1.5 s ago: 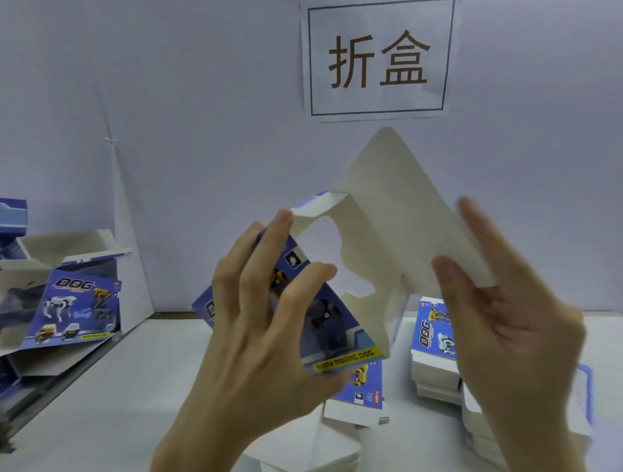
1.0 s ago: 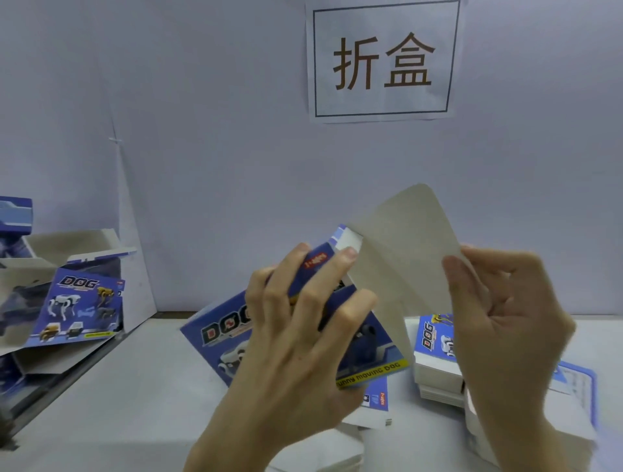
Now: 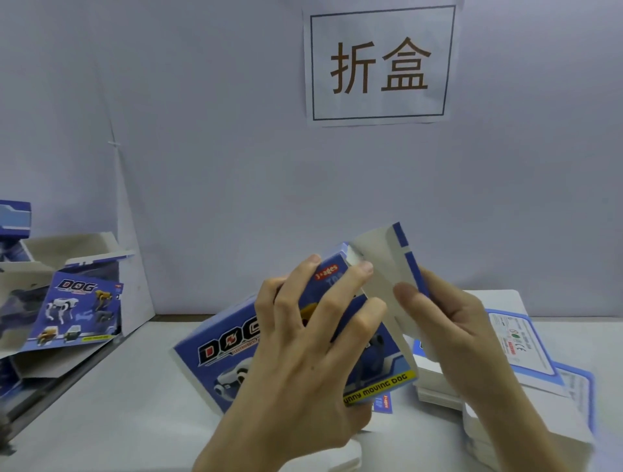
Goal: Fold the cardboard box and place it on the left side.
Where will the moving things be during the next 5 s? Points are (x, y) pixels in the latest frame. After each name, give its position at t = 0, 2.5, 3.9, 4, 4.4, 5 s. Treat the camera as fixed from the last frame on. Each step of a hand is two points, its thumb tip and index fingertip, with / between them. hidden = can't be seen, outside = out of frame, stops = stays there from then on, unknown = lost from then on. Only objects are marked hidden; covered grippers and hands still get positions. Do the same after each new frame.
blue DOG toy box: (297, 336) (322, 387) (342, 304) (344, 313) (337, 287) (296, 264)
left hand: (373, 385)/(373, 301) (281, 277)/(262, 275) (275, 303)/(291, 286) (279, 304)/(296, 288) (329, 334)/(339, 307) (323, 335)/(312, 287)
right hand: (402, 288)/(373, 261) (390, 281)/(372, 274) (401, 298)/(384, 292) (406, 295)/(378, 291) (390, 288)/(401, 264) (345, 357)/(340, 343)

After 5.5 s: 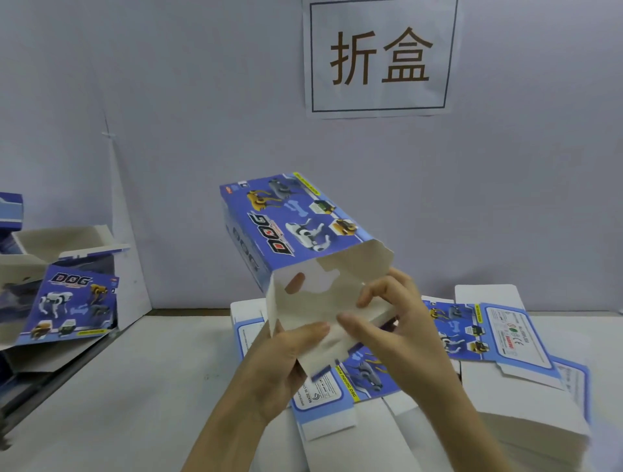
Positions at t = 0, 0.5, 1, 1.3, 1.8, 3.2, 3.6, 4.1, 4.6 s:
blue DOG toy box: (297, 248) (299, 246) (274, 267) (178, 222) (63, 192) stops
blue DOG toy box: (346, 387) (346, 387) (346, 387) (346, 387) (332, 360) (332, 295) (330, 286) (350, 302) (386, 314)
left hand: (330, 327)/(327, 287) (337, 348)/(330, 290) (264, 312)/(279, 305) (198, 241)/(204, 256) (278, 346)/(274, 340) (312, 305)/(277, 280) (310, 302)/(268, 276) (322, 299)/(292, 272) (372, 337)/(309, 280)
right hand: (331, 319)/(352, 312) (385, 302)/(377, 285) (382, 295)/(364, 293) (328, 357)/(320, 362) (329, 375)/(329, 372) (378, 293)/(373, 274) (370, 294)/(377, 265) (337, 241)/(346, 233) (331, 236)/(343, 238)

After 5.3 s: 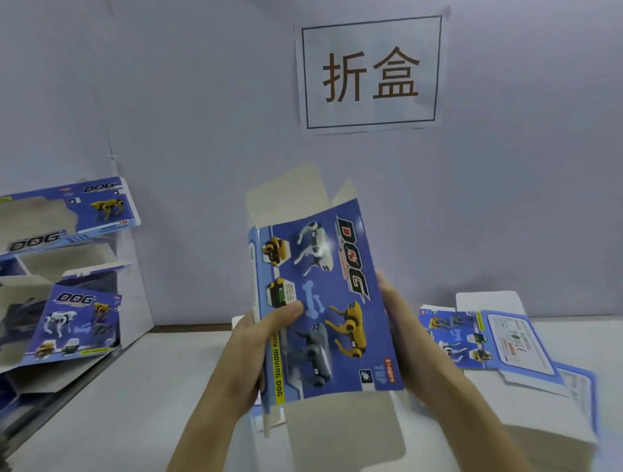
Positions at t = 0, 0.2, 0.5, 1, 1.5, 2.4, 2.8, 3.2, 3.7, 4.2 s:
blue DOG toy box: (323, 304) (332, 309) (334, 321) (346, 327) (350, 328) (319, 285) (309, 318) (337, 309) (344, 310) (356, 299)
left hand: (302, 312)/(312, 304) (312, 320)/(316, 319) (315, 346)/(330, 321) (305, 314)/(308, 321) (310, 318)/(312, 322) (312, 303)/(274, 260) (316, 347)/(295, 270) (342, 320)/(295, 259) (343, 324)/(302, 285) (328, 336)/(295, 251)
right hand: (354, 270)/(320, 289) (389, 289)/(333, 297) (372, 291)/(363, 295) (392, 304)/(378, 301) (401, 298)/(384, 301) (352, 325)/(369, 280) (354, 337)/(352, 263) (348, 314)/(354, 302) (374, 307)/(363, 317) (376, 312)/(371, 278)

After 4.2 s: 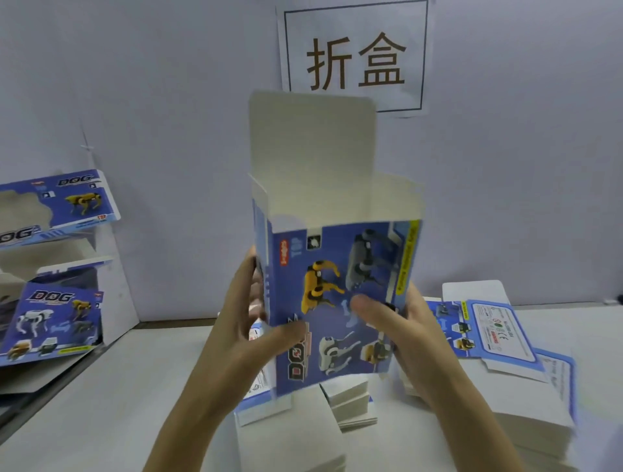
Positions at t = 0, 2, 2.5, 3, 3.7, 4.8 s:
blue DOG toy box: (333, 292) (339, 377) (323, 329) (308, 282) (296, 309) (292, 314)
left hand: (305, 330)/(274, 243) (291, 341)/(288, 295) unknown
right hand: (355, 305)/(352, 270) (388, 341)/(385, 289) unknown

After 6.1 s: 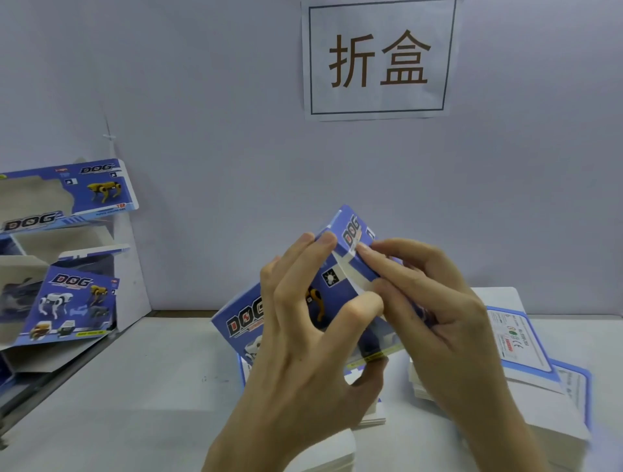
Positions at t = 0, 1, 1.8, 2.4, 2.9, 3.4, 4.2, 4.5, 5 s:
blue DOG toy box: (316, 297) (341, 352) (309, 332) (347, 274) (347, 298) (346, 276) (292, 240) (309, 236) (312, 258)
left hand: (384, 340)/(374, 300) (258, 285)/(261, 240) (210, 251)/(207, 250) (302, 280)/(287, 258) (271, 288)/(290, 271) (294, 295)/(308, 292) (294, 302)/(308, 279) (305, 309)/(316, 282) (315, 317)/(320, 294)
right hand: (372, 282)/(363, 243) (469, 259)/(424, 210) (450, 385)/(374, 258) (401, 272)/(396, 267) (409, 281)/(392, 283) (421, 271)/(406, 260) (315, 340)/(310, 328) (322, 337)/(329, 339) (336, 318)/(338, 311)

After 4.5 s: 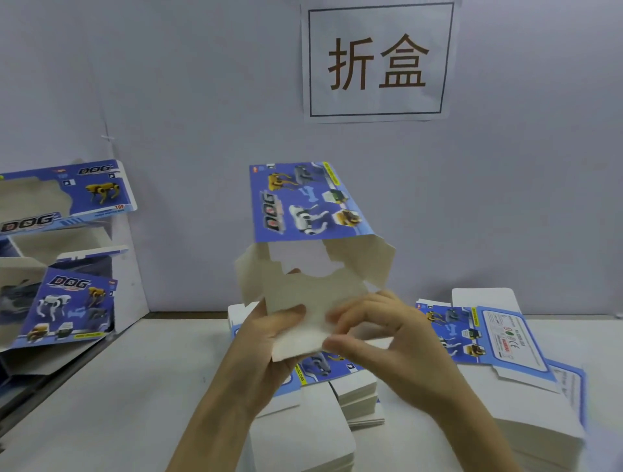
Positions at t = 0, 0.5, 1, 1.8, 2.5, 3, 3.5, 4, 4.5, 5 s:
blue DOG toy box: (310, 238) (312, 260) (287, 278) (109, 391) stops
blue DOG toy box: (304, 375) (304, 375) (304, 375) (304, 375) (287, 356) (294, 318) (331, 315) (353, 334) (292, 301) (311, 316)
left hand: (306, 311)/(316, 284) (315, 319)/(321, 296) (246, 286)/(284, 301) (184, 207)/(190, 203) (271, 354)/(251, 345) (263, 318)/(252, 291) (268, 301)/(274, 266) (360, 355)/(267, 256) (293, 306)/(286, 287) (270, 308)/(281, 305)
right hand: (323, 339)/(330, 340) (336, 320)/(339, 312) (336, 332)/(342, 324) (313, 378)/(302, 383) (331, 363)/(350, 351) (340, 351)/(343, 330) (354, 268)/(352, 229) (324, 240)/(332, 258) (347, 204)/(371, 158) (359, 285)/(351, 297)

